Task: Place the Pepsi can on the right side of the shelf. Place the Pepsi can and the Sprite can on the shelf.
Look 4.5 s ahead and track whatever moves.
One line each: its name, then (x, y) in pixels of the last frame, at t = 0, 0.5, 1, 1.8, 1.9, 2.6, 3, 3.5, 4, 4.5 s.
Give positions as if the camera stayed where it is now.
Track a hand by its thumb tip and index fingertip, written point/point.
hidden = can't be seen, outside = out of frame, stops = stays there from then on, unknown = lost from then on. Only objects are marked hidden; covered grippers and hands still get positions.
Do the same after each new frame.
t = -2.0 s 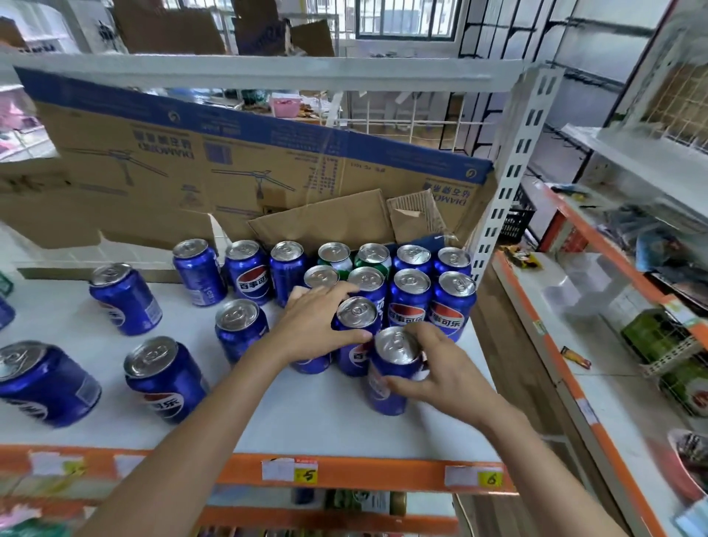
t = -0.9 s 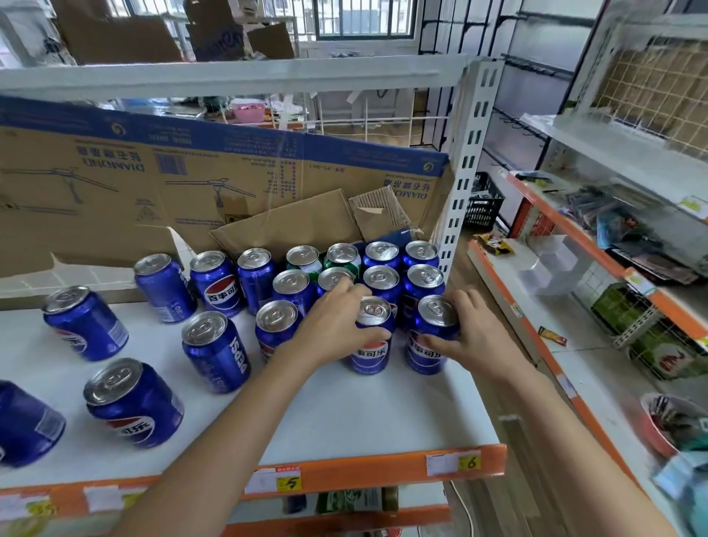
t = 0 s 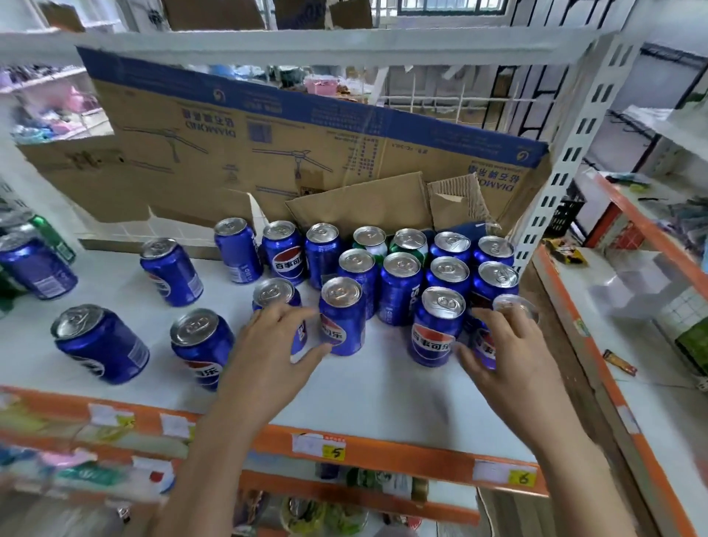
blue Pepsi can: (342, 316) (342, 316) (339, 316) (467, 383) (488, 386) (511, 382) (507, 380) (500, 379) (493, 389) (493, 389)
blue Pepsi can: (205, 348) (205, 349) (211, 348) (394, 363) (411, 364) (425, 368) (433, 369) (435, 374) stops
blue Pepsi can: (357, 277) (357, 277) (357, 277) (357, 277) (357, 277) (357, 277) (357, 277) (357, 277) (359, 288) (343, 306)
blue Pepsi can: (399, 287) (399, 287) (399, 287) (399, 287) (399, 287) (399, 287) (399, 287) (399, 287) (399, 287) (384, 309)
left hand: (331, 337)/(319, 300) (210, 346)/(197, 318) (227, 354)/(198, 315) (420, 374)/(399, 324) (438, 375)/(416, 327) (455, 359)/(431, 320) (467, 366)/(442, 326) (472, 373)/(447, 335) (382, 271)/(376, 245) (363, 300)/(354, 273)
right hand: (456, 349)/(471, 314) (375, 342)/(382, 303) (324, 322)/(349, 278) (451, 396)/(463, 331) (476, 403)/(483, 335) (501, 394)/(511, 322) (505, 395)/(512, 332) (490, 389)/(507, 331) (406, 284)/(417, 247) (369, 305)/(390, 273)

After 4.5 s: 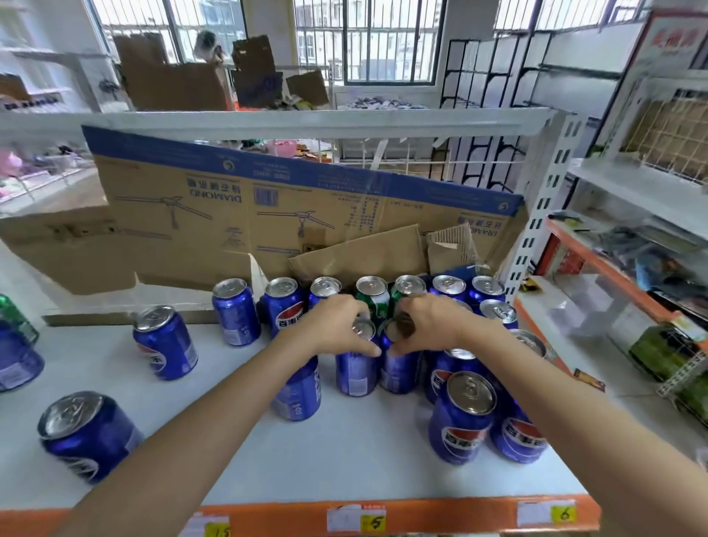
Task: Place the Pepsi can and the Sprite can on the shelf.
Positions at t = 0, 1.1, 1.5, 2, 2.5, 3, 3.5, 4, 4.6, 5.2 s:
blue Pepsi can: (356, 359) (350, 368) (350, 368) (350, 368) (350, 368) (352, 349) (358, 330) (366, 310) stops
blue Pepsi can: (399, 357) (396, 367) (396, 367) (396, 367) (396, 367) (394, 351) (396, 327) (405, 309) stops
green Sprite can: (372, 297) (361, 282) (204, 305) (139, 393) (141, 376) stops
green Sprite can: (408, 291) (400, 287) (260, 296) (199, 380) (209, 369) stops
left hand: (381, 350)/(365, 324) (376, 275)/(357, 244) (225, 296)/(202, 255) (150, 389)/(140, 355) (326, 349)/(321, 312) (359, 354)/(356, 317) (368, 334)/(364, 296) (393, 300)/(371, 273) (369, 309)/(368, 279) (351, 300)/(365, 281)
right hand: (387, 355)/(400, 320) (388, 291)/(401, 245) (245, 301)/(254, 247) (193, 391)/(198, 333) (353, 324)/(364, 310) (386, 351)/(396, 315) (394, 328)/(387, 291) (403, 310)/(409, 276) (394, 305)/(400, 270) (394, 306)/(401, 272)

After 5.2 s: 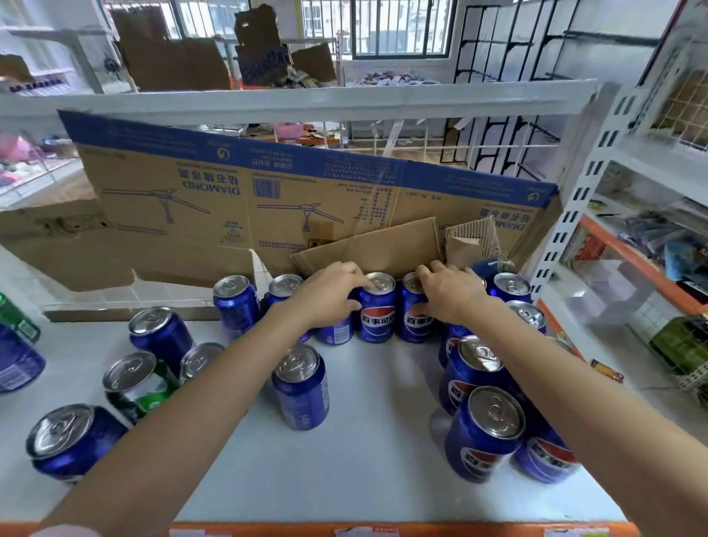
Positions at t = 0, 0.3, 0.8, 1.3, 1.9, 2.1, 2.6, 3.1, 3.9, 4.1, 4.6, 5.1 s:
blue Pepsi can: (301, 386) (301, 386) (378, 363) (415, 344) (409, 345) (418, 341) (420, 343) (417, 330) stops
blue Pepsi can: (237, 304) (237, 304) (237, 304) (237, 304) (237, 304) (237, 304) (237, 304) (237, 304) (242, 327) (271, 344) (312, 382) (315, 373)
blue Pepsi can: (284, 292) (284, 292) (284, 292) (284, 292) (284, 292) (284, 292) (284, 292) (285, 319) (275, 347) (299, 383) (374, 405) (381, 405)
blue Pepsi can: (334, 321) (334, 321) (330, 311) (323, 322) (328, 333) (346, 336) (377, 342) (371, 332) stops
blue Pepsi can: (416, 308) (417, 289) stops
left hand: (361, 301)/(377, 279) (290, 302)/(304, 282) (341, 298)/(320, 281) (349, 304)/(313, 271) (342, 335)/(343, 294) (362, 337)/(368, 300) (392, 329)/(386, 293) (325, 304)/(322, 289) (256, 308)/(265, 291) (288, 340)/(297, 304) (320, 382)/(343, 337) (338, 356)/(321, 312)
right hand: (408, 307)/(415, 269) (308, 364)/(302, 309) (373, 371)/(369, 322) (429, 351)/(396, 302) (395, 345)/(404, 295) (414, 338)/(412, 284) (424, 339)/(405, 289) (355, 311)/(353, 277) (276, 345)/(272, 295) (300, 387)/(305, 325) (375, 406)/(388, 347) (369, 398)/(390, 346)

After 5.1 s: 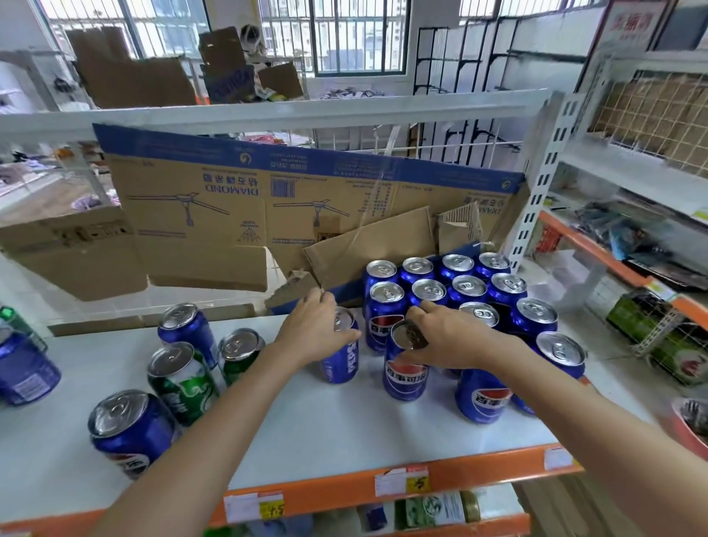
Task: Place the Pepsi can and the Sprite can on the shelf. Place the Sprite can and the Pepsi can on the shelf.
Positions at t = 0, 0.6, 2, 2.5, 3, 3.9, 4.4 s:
blue Pepsi can: (340, 347) (351, 350) (393, 348) stops
blue Pepsi can: (406, 360) (413, 355) (439, 343) stops
green Sprite can: (183, 382) (183, 382) (183, 382) (183, 382) (177, 385) outside outside
green Sprite can: (243, 357) (243, 357) (243, 357) (243, 357) (241, 370) outside outside
left hand: (359, 329)/(337, 295) (354, 342)/(361, 307) (418, 336)/(388, 305) (314, 344)/(311, 332) (195, 375)/(174, 358) outside outside
right hand: (393, 358)/(403, 317) (398, 348)/(411, 316) (428, 350)/(424, 301) (339, 349)/(327, 306) (228, 383)/(224, 319) outside outside

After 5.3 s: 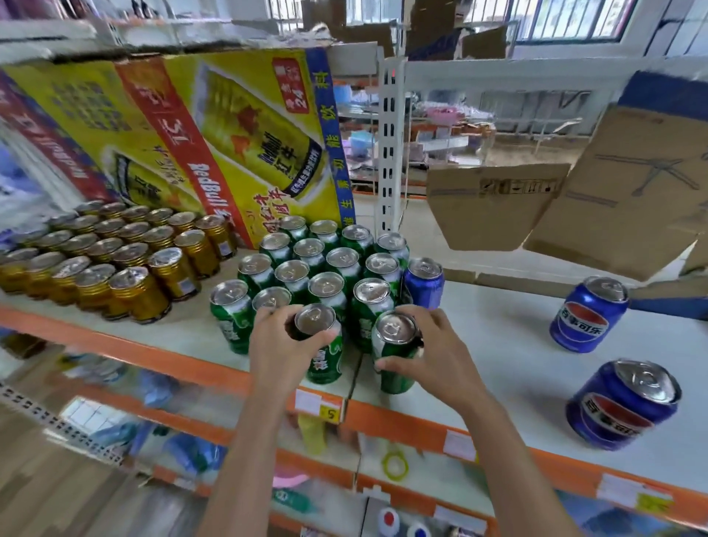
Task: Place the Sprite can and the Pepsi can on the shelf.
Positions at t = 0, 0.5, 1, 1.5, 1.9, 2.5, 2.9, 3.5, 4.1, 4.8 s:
blue Pepsi can: (623, 403) (623, 403) (623, 403) (623, 403) (623, 403) (616, 404) outside outside outside outside
green Sprite can: (396, 351) (374, 354) (370, 352) stops
blue Pepsi can: (423, 285) (423, 285) (423, 285) (423, 285) (423, 285) (441, 303) (632, 367) outside outside outside
left hand: (340, 330)/(314, 313) (334, 329)/(307, 287) (332, 336)/(321, 290) (339, 331)/(331, 288) (421, 304)/(421, 279) (465, 312)/(468, 274) (662, 378)/(670, 327) outside outside outside
right hand: (375, 362)/(392, 307) (363, 363)/(371, 300) (369, 361)/(353, 308) (373, 355)/(343, 308) (442, 342)/(431, 314) (591, 390)/(614, 349) outside outside outside outside

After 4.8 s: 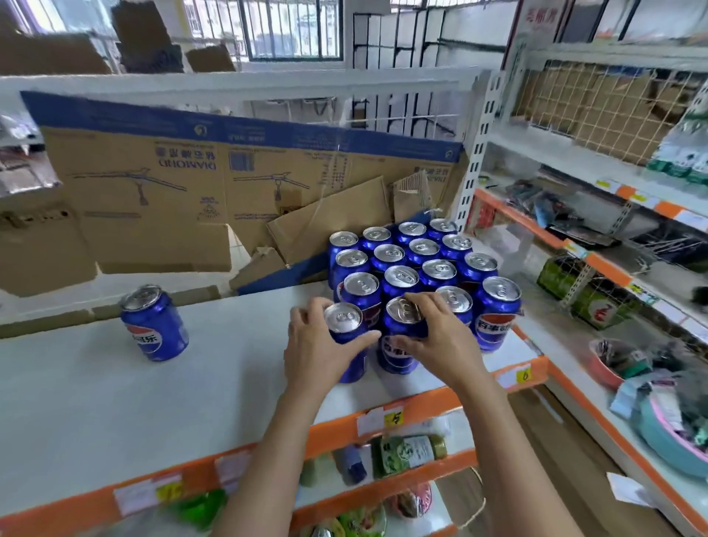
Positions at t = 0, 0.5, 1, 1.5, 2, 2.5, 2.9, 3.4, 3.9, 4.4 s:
blue Pepsi can: (400, 333) (405, 336) (412, 333) (416, 333) (401, 332) stops
blue Pepsi can: (154, 322) (154, 322) (154, 322) (154, 322) (154, 322) (156, 323) (255, 314) (285, 288) (312, 269) (313, 268)
blue Pepsi can: (346, 341) (355, 341) (367, 340) stops
left hand: (377, 333)/(333, 306) (375, 321)/(347, 297) (390, 318)/(358, 303) (390, 315)/(355, 301) (271, 310)/(266, 305) (169, 330)/(140, 301) (274, 321)/(240, 293) (248, 320)/(246, 291) (267, 318)/(265, 296) (307, 310)/(300, 289)
right hand: (390, 334)/(406, 291) (392, 325)/(403, 287) (402, 322)/(405, 282) (412, 321)/(406, 284) (305, 313)/(295, 285) (214, 332)/(203, 304) (240, 313)/(236, 272) (278, 286)/(288, 264) (314, 260)/(307, 239) (320, 265)/(315, 240)

